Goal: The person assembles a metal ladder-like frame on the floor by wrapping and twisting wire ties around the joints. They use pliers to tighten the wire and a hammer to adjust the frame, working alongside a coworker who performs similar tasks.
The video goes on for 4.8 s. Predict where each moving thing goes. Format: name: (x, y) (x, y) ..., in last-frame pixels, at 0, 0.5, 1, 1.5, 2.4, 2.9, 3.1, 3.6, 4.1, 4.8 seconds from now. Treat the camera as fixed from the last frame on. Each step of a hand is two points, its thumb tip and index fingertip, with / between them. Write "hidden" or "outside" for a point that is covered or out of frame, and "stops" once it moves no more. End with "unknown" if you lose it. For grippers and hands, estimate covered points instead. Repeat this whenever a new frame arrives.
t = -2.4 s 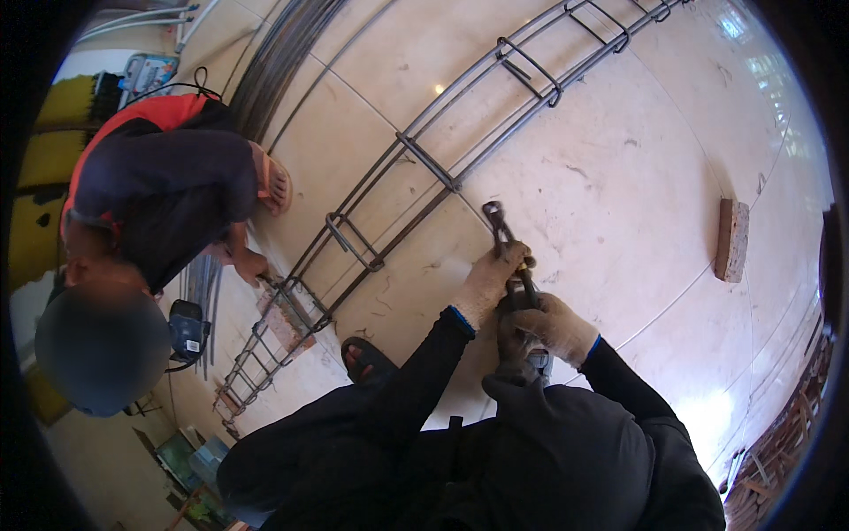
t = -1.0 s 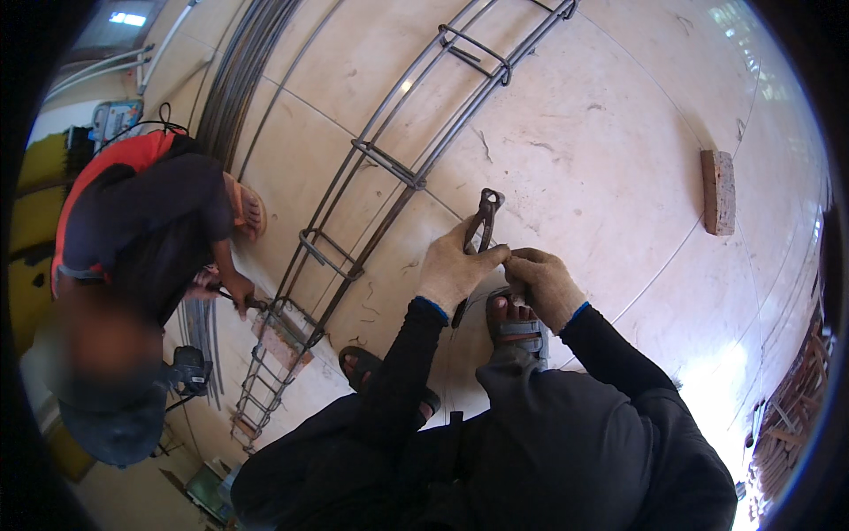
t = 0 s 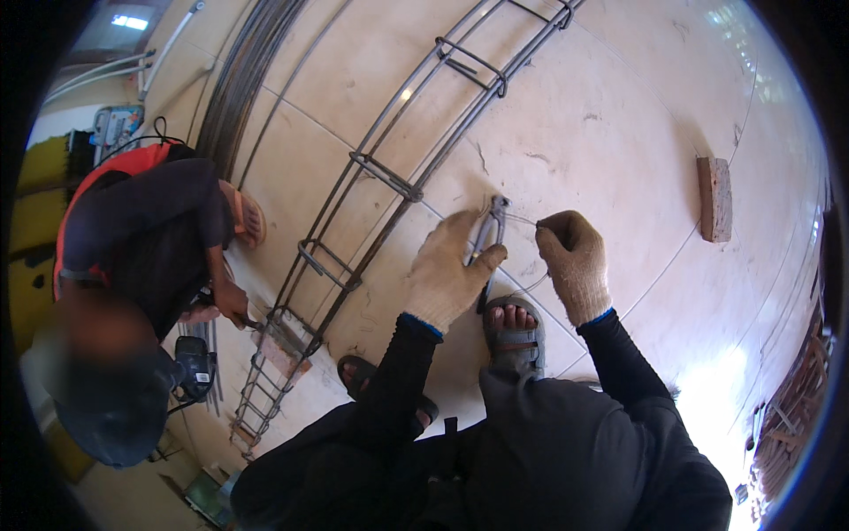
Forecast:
black tie-wire pliers: (490, 242) (499, 236) (499, 236) (499, 236) (499, 236) (499, 236) (499, 236) (490, 245) (606, 148) (644, 144)
thin piece of tie wire: (529, 222) (485, 253) (485, 251) (507, 245) (505, 271) (509, 262) (500, 259) (390, 264) hidden hidden
left hand: (485, 246)/(471, 213) (463, 226)/(478, 220) (470, 227)/(480, 234) (500, 246)/(503, 248) (510, 285)/(504, 278) (496, 251)/(500, 270) (489, 250)/(489, 267) (376, 254)/(377, 277) (347, 246)/(362, 267) (548, 178)/(554, 196)
right hand: (543, 230)/(541, 231) (496, 276)/(488, 264) (498, 261)/(503, 233) (515, 252)/(511, 242) (516, 282)/(516, 275) (520, 276)/(524, 268) (509, 263)/(513, 239) (472, 279)/(475, 246) (581, 149)/(599, 120) (615, 249)/(615, 210)

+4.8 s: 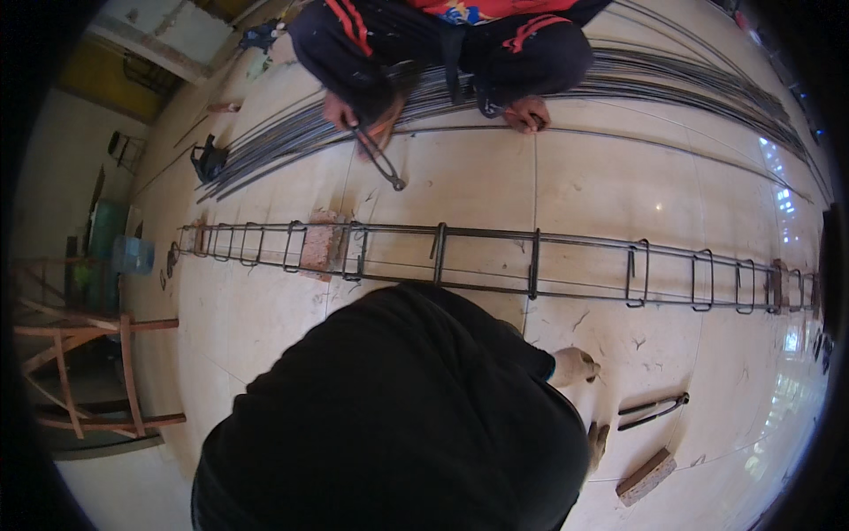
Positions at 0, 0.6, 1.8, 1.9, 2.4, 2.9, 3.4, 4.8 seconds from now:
black tie-wire pliers: (655, 410) (655, 410) (749, 332) stops
thin piece of tie wire: hidden hidden hidden hidden (519, 331) (643, 357) stops
reddish-brown brick: (646, 477) (646, 477) (646, 477) (646, 477) (646, 477) (653, 474) (622, 486) hidden
left hand: (598, 370)/(587, 381) (546, 378)/(542, 373) (496, 336)/(495, 332) (493, 330)/(490, 327) (522, 329)/(506, 332) (638, 351)/(634, 356) (635, 354)/(632, 360) (642, 354)/(638, 354)
right hand: (571, 442)/(597, 423) (634, 427)/(641, 422) (726, 343)/(728, 339) (725, 342)/(727, 338) (677, 437)/(684, 421) (657, 464)/(666, 475) (690, 419)/(699, 430) (720, 382)/(718, 395)

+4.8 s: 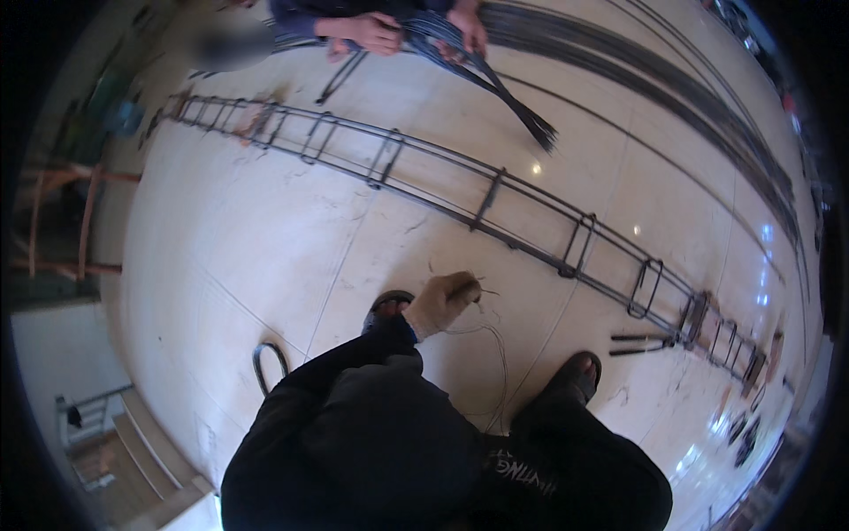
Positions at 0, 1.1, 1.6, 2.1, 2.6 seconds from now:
black tie-wire pliers: (645, 342) (670, 380) (569, 296) (543, 317) (554, 326)
thin piece of tie wire: (482, 292) (504, 241) (503, 239) (534, 260) (542, 266)
left hand: (474, 290)/(474, 291) (499, 244)/(494, 232) (492, 234)/(490, 229) (535, 258)/(535, 248) (538, 262)/(535, 255)
right hand: (596, 394)/(593, 411) (665, 384)/(658, 387) (562, 297)/(558, 305) (526, 347)/(535, 345) (534, 352)/(548, 343)

